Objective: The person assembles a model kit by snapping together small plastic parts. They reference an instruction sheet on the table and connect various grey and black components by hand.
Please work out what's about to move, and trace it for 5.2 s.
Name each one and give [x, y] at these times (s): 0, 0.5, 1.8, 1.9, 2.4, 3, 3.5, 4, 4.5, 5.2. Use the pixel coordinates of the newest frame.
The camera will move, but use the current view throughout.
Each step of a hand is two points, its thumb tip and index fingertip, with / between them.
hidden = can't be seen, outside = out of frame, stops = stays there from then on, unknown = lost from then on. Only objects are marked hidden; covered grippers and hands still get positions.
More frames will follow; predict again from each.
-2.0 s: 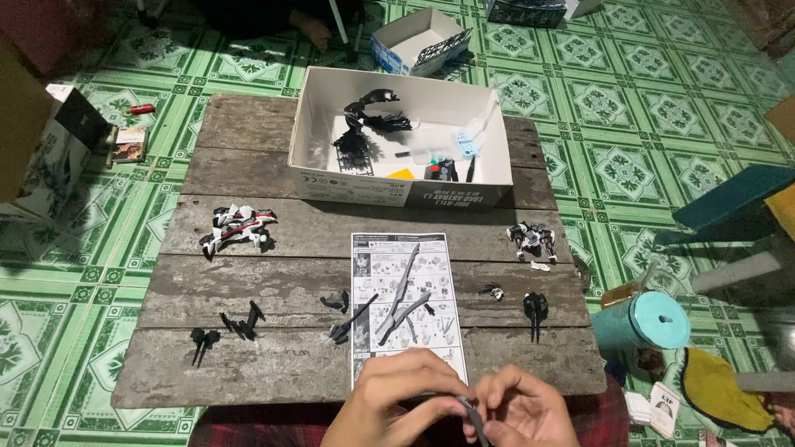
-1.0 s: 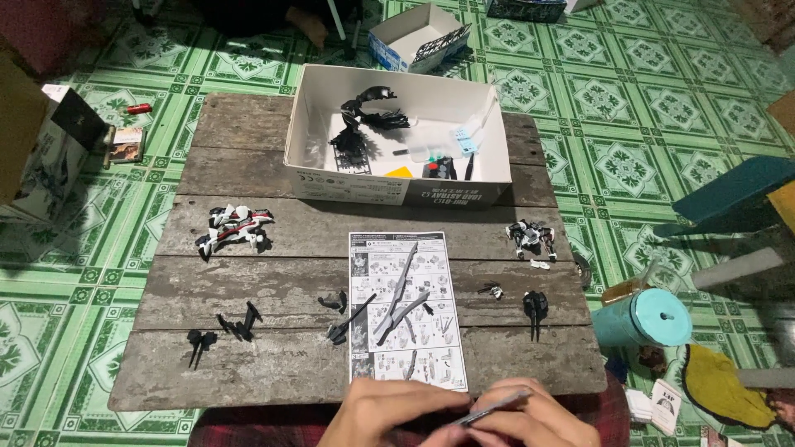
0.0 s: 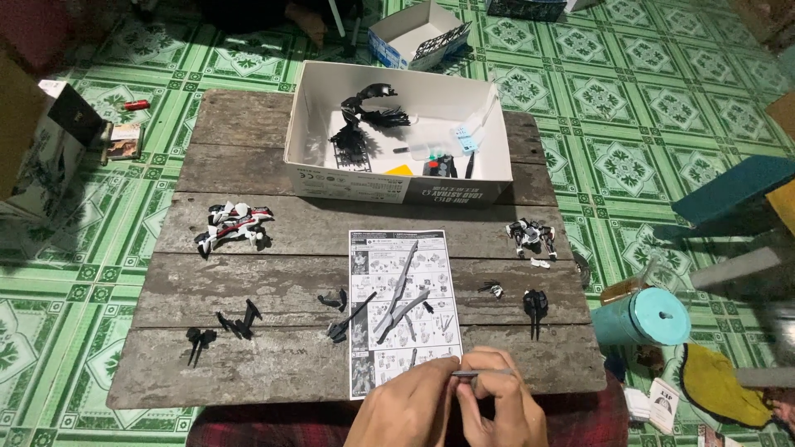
curved grey plastic model part: [479, 374] [466, 359] [442, 332] [446, 338] [462, 379] [428, 393] [446, 393] [468, 394] [473, 403] [481, 415]
left hand: [455, 386]/[460, 366] [442, 374]/[441, 347] [424, 349]/[435, 338] [427, 352]/[439, 341] [426, 378]/[439, 373] [436, 402]/[442, 385] [427, 367]/[437, 367] [454, 379]/[463, 366] [468, 415]/[479, 406] [470, 418]/[478, 405]
right hand: [463, 376]/[480, 397] [452, 368]/[461, 382] [442, 347]/[475, 365] [452, 349]/[478, 379] [478, 384]/[471, 369] [479, 421]/[466, 381] [502, 434]/[486, 394] unknown

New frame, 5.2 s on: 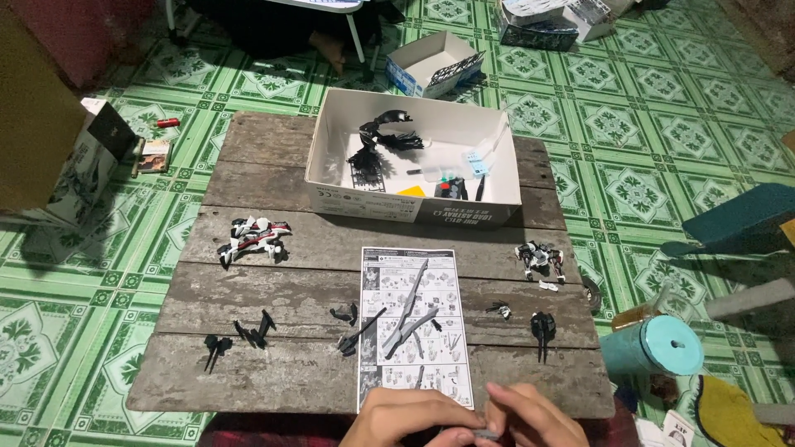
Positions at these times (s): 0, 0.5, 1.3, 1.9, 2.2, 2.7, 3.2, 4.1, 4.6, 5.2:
curved grey plastic model part: [484, 435] [483, 429] [470, 399] [472, 404] [464, 396] [462, 383] [455, 383] [458, 387] [454, 384] [455, 377]
left hand: [474, 435]/[482, 423] [474, 426]/[478, 427] [455, 400]/[461, 393] [460, 410]/[463, 406] [448, 394]/[451, 395] [445, 381]/[452, 381] [448, 382]/[453, 376] [447, 386]/[457, 380] [445, 382]/[454, 371] [448, 376]/[456, 367]
right hand: [484, 443]/[484, 385] [483, 437]/[475, 390] [459, 417]/[462, 358] [462, 417]/[452, 368] [457, 408]/[446, 363] [458, 396]/[451, 361] [451, 408]/[443, 353] [461, 401]/[452, 367] [457, 394]/[448, 363] [459, 379]/[454, 358]

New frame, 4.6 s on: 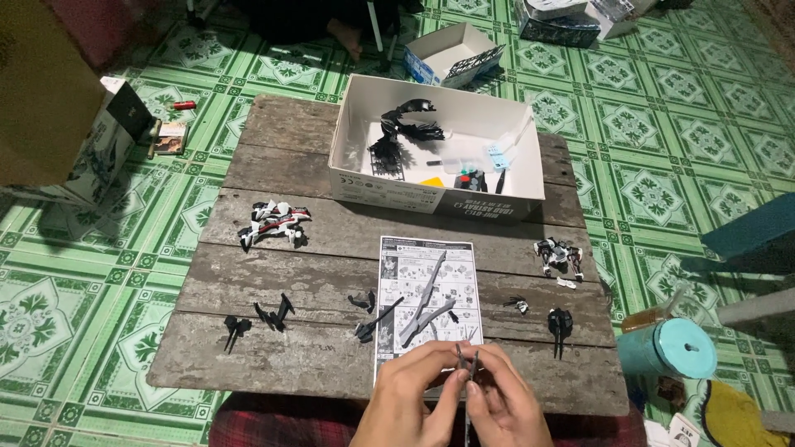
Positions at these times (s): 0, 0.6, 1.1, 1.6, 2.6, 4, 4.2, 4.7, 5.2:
curved grey plastic model part: [470, 375] [473, 368] [474, 376] [466, 409] [494, 382] [493, 388] [498, 382] [511, 368] [498, 402]
left hand: [463, 371]/[472, 361] [468, 365]/[476, 358] [470, 368]/[479, 362] [489, 425]/[488, 401] [487, 418]/[495, 378] [491, 399]/[498, 366] [489, 396]/[499, 366] [494, 397]/[503, 367] [505, 404]/[517, 373]
right hand: [470, 385]/[461, 355] [476, 369]/[471, 349] [484, 375]/[490, 350] [500, 402]/[504, 396] [483, 426]/[486, 407] [496, 387]/[499, 375] [491, 392]/[494, 377] [496, 394]/[507, 377] [491, 406]/[505, 389]

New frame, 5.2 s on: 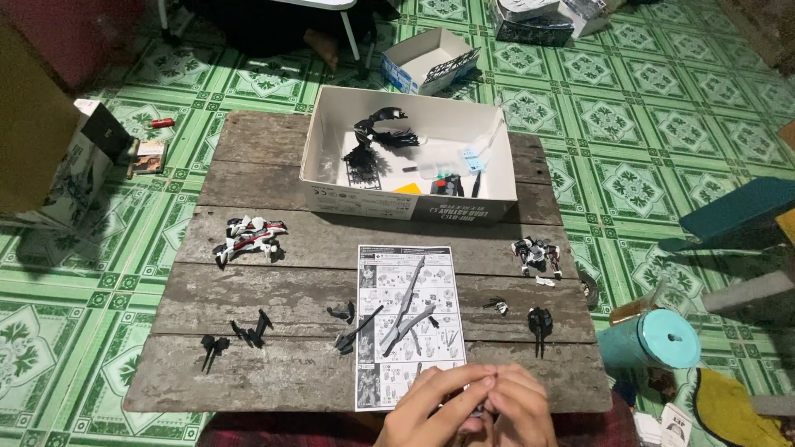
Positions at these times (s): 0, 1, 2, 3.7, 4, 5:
curved grey plastic model part: [479, 409] [484, 404] [482, 412] [475, 415] [479, 427] [494, 434]
left hand: [482, 410]/[493, 379] outside/[475, 436] unknown
right hand: [476, 412]/[489, 394] [481, 442]/outside outside/[481, 443] outside/[490, 419] outside/[502, 423] outside

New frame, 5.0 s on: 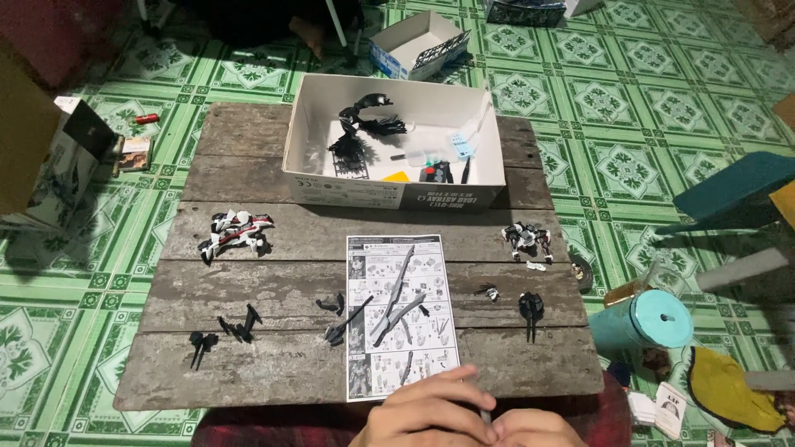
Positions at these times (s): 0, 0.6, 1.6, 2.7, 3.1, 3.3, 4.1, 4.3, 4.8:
curved grey plastic model part: [486, 418] [500, 406] [494, 412] [494, 407] [496, 409] [499, 417] [497, 402] [498, 404] [501, 408]
left hand: outside outside/[488, 444] outside/[488, 443] [483, 438]/[495, 423] [498, 444]/[497, 434] outside/[497, 442] [486, 443]/[495, 429] [487, 443]/[496, 423] [484, 446]/[501, 440]
right hand: outside/[498, 435] outside/[496, 437] [491, 434]/outside outside outside outside [488, 443]/outside [493, 446]/[490, 446] [498, 442]/[501, 421]

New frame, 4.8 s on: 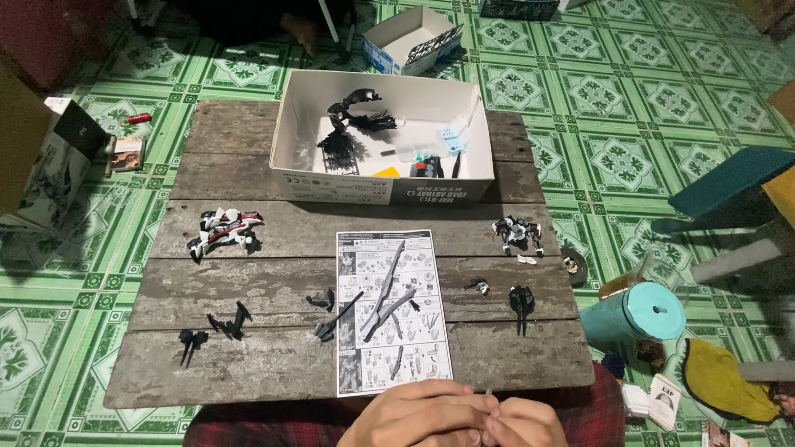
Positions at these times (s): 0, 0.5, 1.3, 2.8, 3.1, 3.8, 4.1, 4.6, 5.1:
curved grey plastic model part: [487, 400] [483, 404] [483, 397] [481, 402] [478, 410] [415, 393] [420, 348] [438, 322] [418, 321]
long grey plastic blade part: [388, 283] [388, 283] [388, 283] [388, 283] [388, 283] [388, 283] [388, 283] [386, 299] [431, 308]
left hand: [466, 437]/[483, 430] [469, 436]/[475, 428] [466, 430]/[479, 413] outside/[468, 440] outside/[472, 433] [420, 385]/[432, 379] [408, 353]/[404, 323] [371, 326]/[371, 314] [420, 338]/[419, 329]
right hand: [486, 433]/[489, 413] outside/[479, 423] outside/[477, 446] outside/[448, 431] outside/[463, 425] [446, 401]/[435, 379] [455, 352]/[447, 338] [463, 329]/[461, 308] [420, 339]/[411, 318]

